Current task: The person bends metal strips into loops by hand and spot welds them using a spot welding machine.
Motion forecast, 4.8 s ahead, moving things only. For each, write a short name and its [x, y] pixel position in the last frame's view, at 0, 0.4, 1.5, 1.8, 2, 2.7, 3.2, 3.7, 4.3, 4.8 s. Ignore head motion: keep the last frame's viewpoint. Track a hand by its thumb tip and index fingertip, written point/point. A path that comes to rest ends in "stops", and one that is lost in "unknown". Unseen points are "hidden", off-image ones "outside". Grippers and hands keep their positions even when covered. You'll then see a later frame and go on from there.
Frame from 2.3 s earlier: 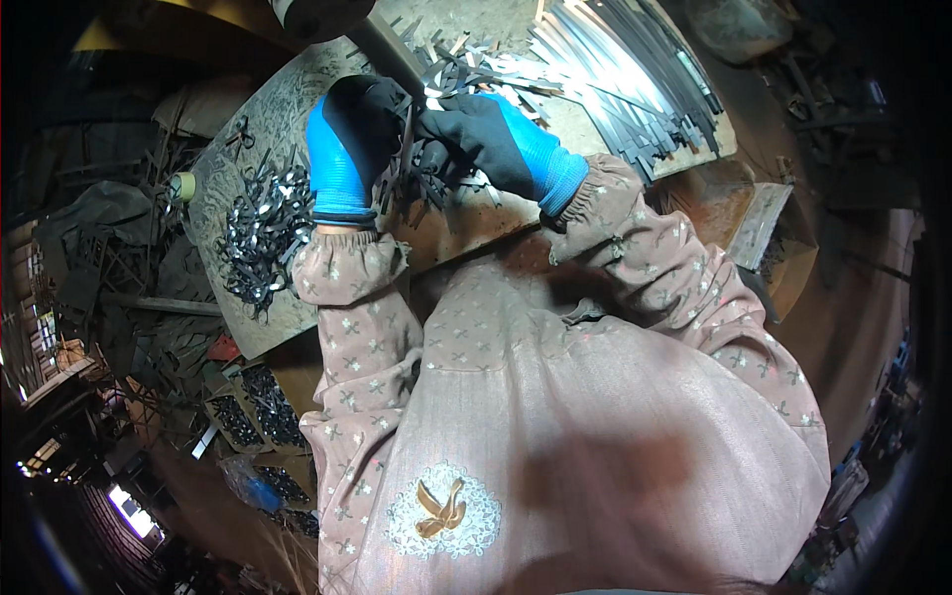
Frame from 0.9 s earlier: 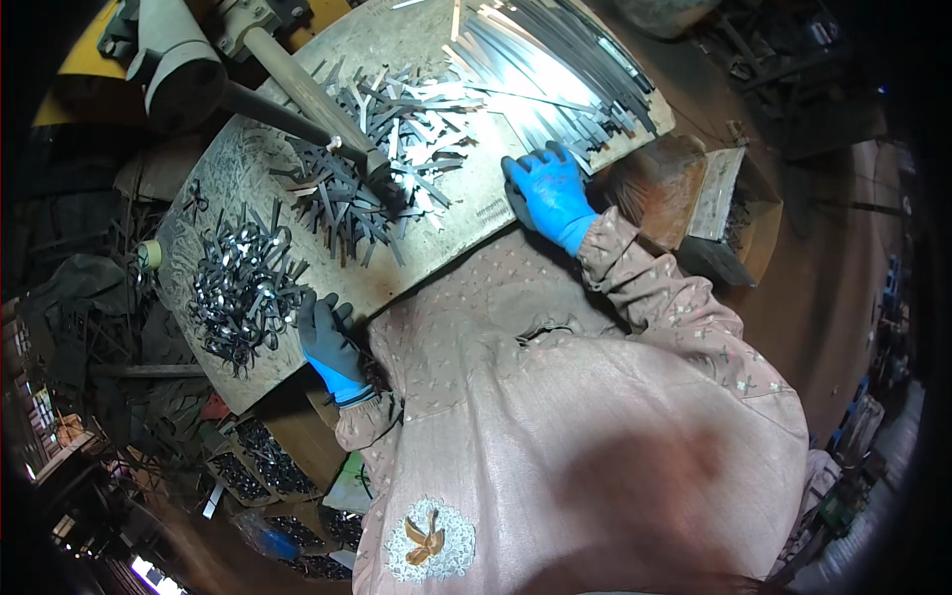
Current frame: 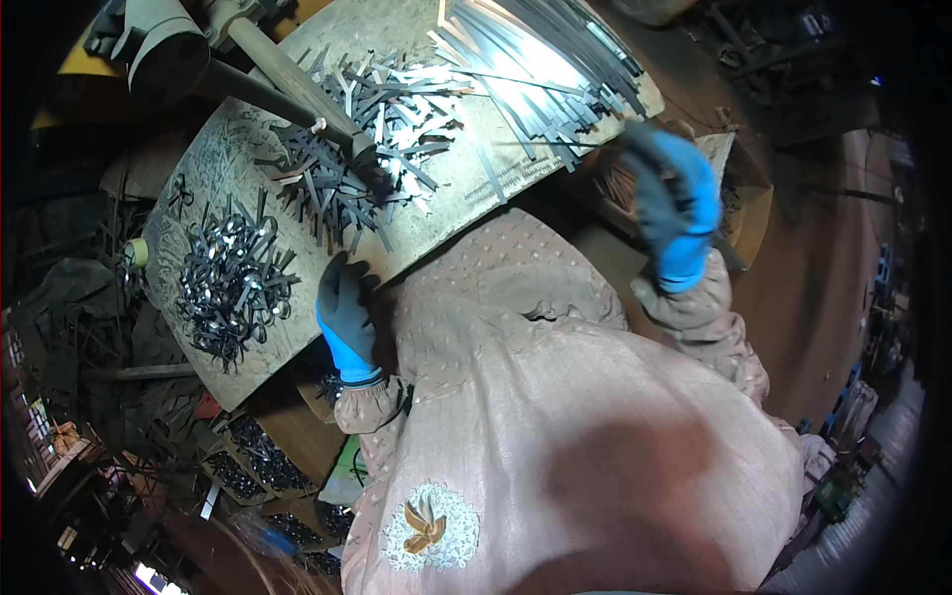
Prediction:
long flat metal strip: [613, 146] [397, 245] [334, 143] [322, 110] [327, 102] [314, 94] [319, 90] [313, 91] [388, 149] [371, 175]
left hand: [363, 280]/[348, 258] [443, 238]/[417, 191] [360, 158]/[368, 143] [356, 154]/[362, 143] [349, 142]/[366, 143] [343, 144]/[362, 144] [364, 163]/[352, 130] [346, 171]/[335, 137] [410, 178]/[369, 154] [393, 204]/[377, 197]
right hand: [641, 166]/[634, 132] [528, 192]/[503, 168] [382, 145]/[373, 129] [371, 126]/[364, 127] [376, 128]/[369, 123] [360, 134]/[359, 121] [353, 138]/[348, 129] [366, 141]/[327, 142] [383, 129]/[371, 109] [375, 163]/[346, 135]

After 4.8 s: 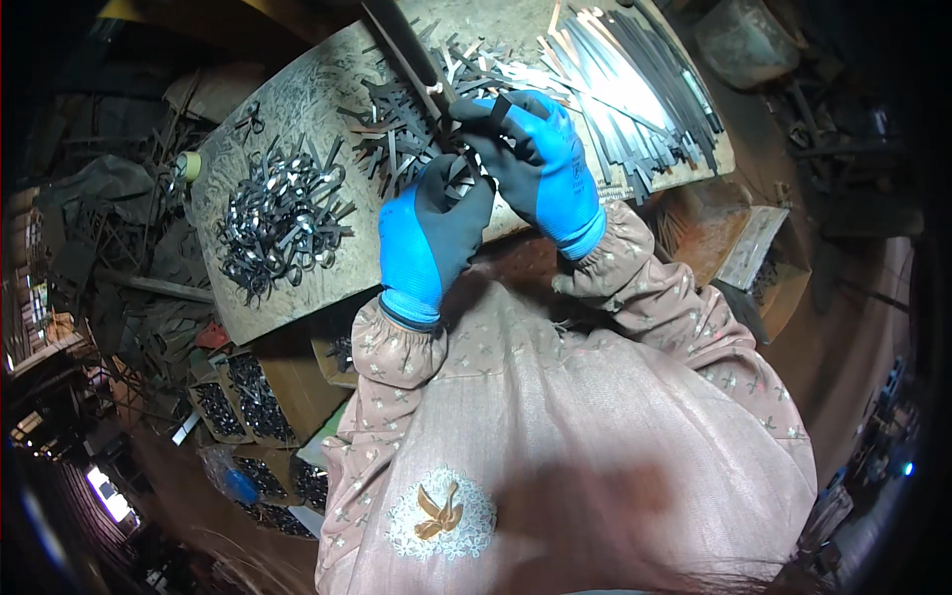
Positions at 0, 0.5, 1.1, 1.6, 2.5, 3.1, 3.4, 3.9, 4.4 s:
long flat metal strip: [470, 149] [470, 145] [470, 147] [458, 140] [442, 107] [441, 109] [432, 104] [461, 181] [462, 248]
left hand: [484, 182]/[467, 172] [488, 184]/[466, 171] [483, 195]/[460, 191] [465, 176]/[447, 164] [417, 79]/[423, 62] [419, 87]/[428, 73] [410, 102]/[413, 82] [424, 228]/[434, 184] [423, 272]/[440, 269]
right hand: [477, 139]/[461, 104] [500, 151]/[472, 106] [507, 142]/[475, 97] [495, 141]/[482, 97] [477, 113]/[460, 102] [462, 114]/[448, 111] [453, 112]/[441, 112] [499, 196]/[463, 155] [496, 226]/[496, 212]

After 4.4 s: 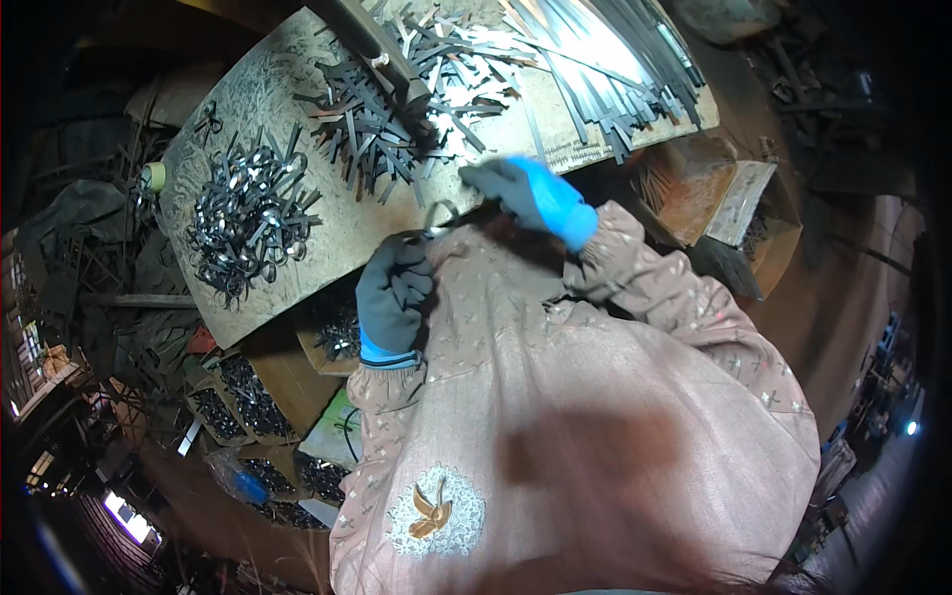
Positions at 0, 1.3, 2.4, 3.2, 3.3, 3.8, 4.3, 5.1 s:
long flat metal strip: [434, 226] [428, 143] [429, 143] [404, 103] [401, 95] [390, 74] [391, 70] [430, 112]
V-shaped metal piece: hidden [455, 180] [456, 185] [429, 143] [425, 133] [416, 112] [418, 113] [448, 175]
left hand: [395, 256]/[413, 250] [397, 206]/[422, 167] [397, 223]/[414, 174] [385, 163]/[382, 121] [380, 144]/[375, 105] [349, 103]/[368, 79] [352, 91]/[372, 73] [404, 144]/[399, 113]
right hand: [468, 199]/[467, 184] [461, 201]/[451, 193] [474, 207]/[457, 200] [443, 159]/[438, 157] [439, 147]/[434, 144] [414, 116]/[424, 121] [413, 117]/[412, 114] [459, 158]/[423, 144]

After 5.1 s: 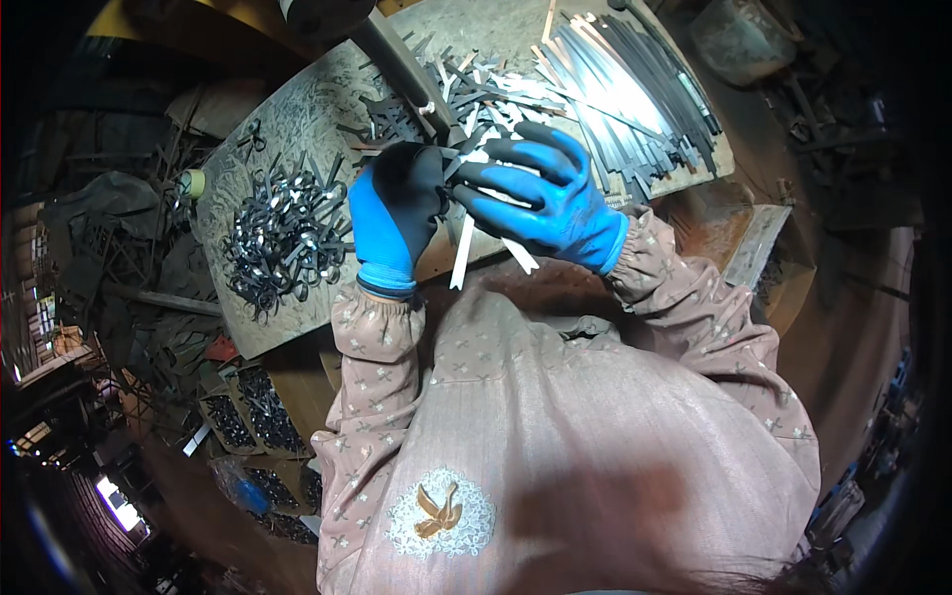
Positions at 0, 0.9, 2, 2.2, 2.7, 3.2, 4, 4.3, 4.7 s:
long flat metal strip: [466, 156] [479, 188] [423, 121] [435, 121] [581, 123] [578, 119] [545, 182] [483, 227] hidden
V-shaped metal piece: [479, 216] [471, 215] [417, 156] [440, 146] [569, 141] [560, 117] [544, 158] [478, 213] hidden
left hand: [441, 185]/[438, 156] [432, 175]/[440, 162] [407, 120]/[407, 112] [410, 138]/[414, 122] [456, 218]/[456, 208] [444, 282]/[443, 257] [479, 265]/[482, 236] [460, 257]/[477, 245] [421, 289]/[416, 264]
right hand: [491, 202]/[460, 188] [502, 218]/[473, 201] [451, 159]/[420, 143] [468, 127]/[451, 105] [583, 162]/[577, 127] [520, 209]/[515, 205] [566, 161]/[573, 135] [516, 207]/[516, 175] [529, 209]/[529, 196]

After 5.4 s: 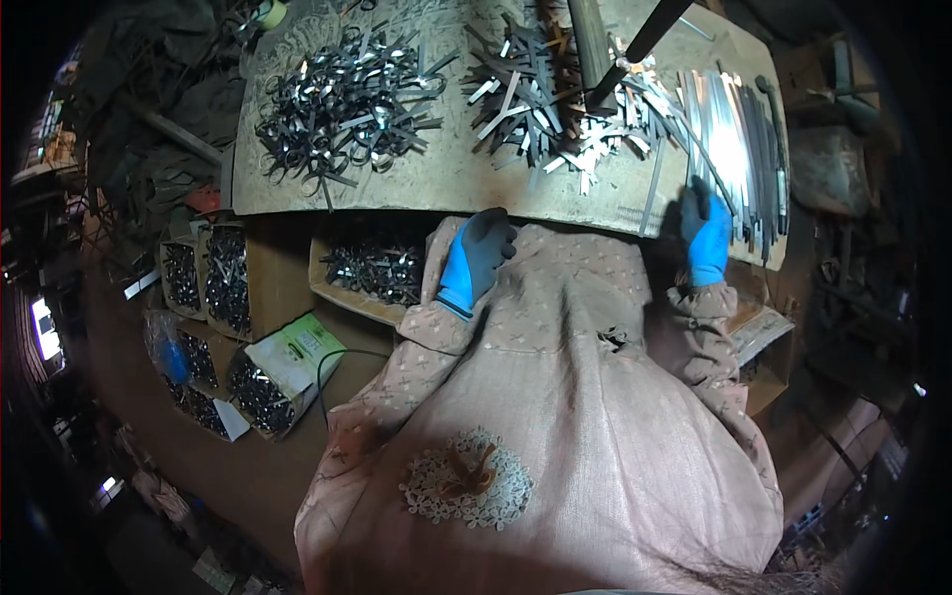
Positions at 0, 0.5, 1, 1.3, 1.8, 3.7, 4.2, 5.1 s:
long flat metal strip: [654, 184] [654, 184] [654, 184] [669, 189] [683, 224] [632, 121] [651, 96] [644, 32]
left hand: [504, 221]/[512, 221] [499, 216]/[506, 211] [506, 220]/[512, 213] [506, 226]/[514, 221] [520, 228]/[524, 212] [603, 158]/[599, 149] [641, 112]/[638, 116] [615, 114]/[618, 87]
right hand: [691, 192]/[697, 180] [698, 202]/[705, 187] [631, 221]/[645, 196] [657, 239]/[662, 210] [670, 269]/[669, 239] [634, 182]/[622, 153] [667, 123]/[658, 100] [637, 81]/[628, 78]

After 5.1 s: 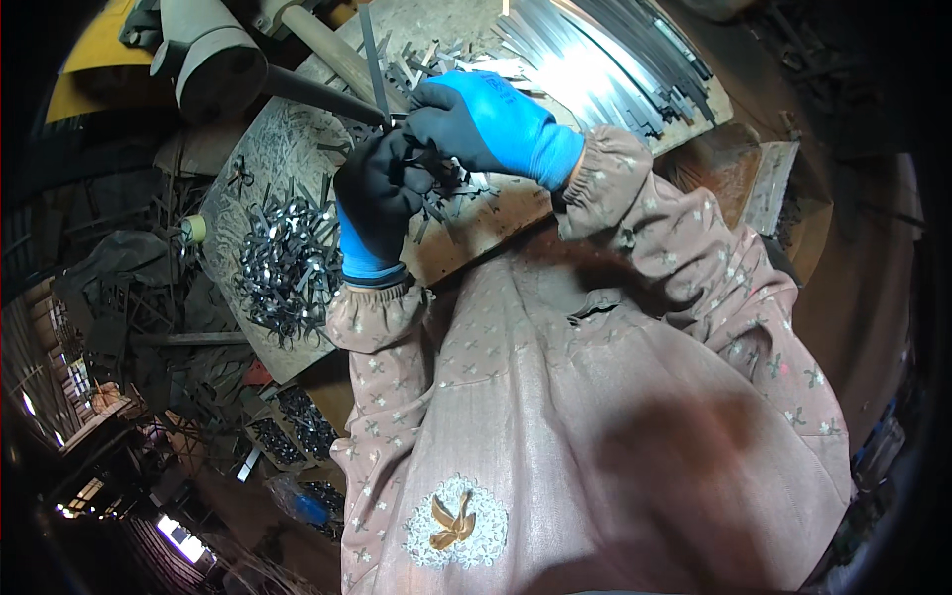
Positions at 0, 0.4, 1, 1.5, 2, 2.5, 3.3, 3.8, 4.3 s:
long flat metal strip: [376, 74] [378, 85] [457, 129] [465, 162] [452, 168] [462, 170] [405, 131] [399, 135] [392, 133]
left hand: [424, 159]/[412, 131] [411, 163]/[408, 130] [483, 173]/[432, 142] [485, 193]/[460, 189] [481, 201]/[456, 200] [480, 207]/[450, 206] [362, 145]/[348, 109] [366, 126]/[377, 96] [349, 128]/[356, 104]
right hand: [408, 120]/[413, 114] [437, 134]/[398, 125] [462, 122]/[441, 112] [461, 149]/[445, 128] [483, 157]/[449, 129] [483, 151]/[440, 123] [428, 109]/[428, 92] [439, 131]/[415, 130] [451, 145]/[411, 136]

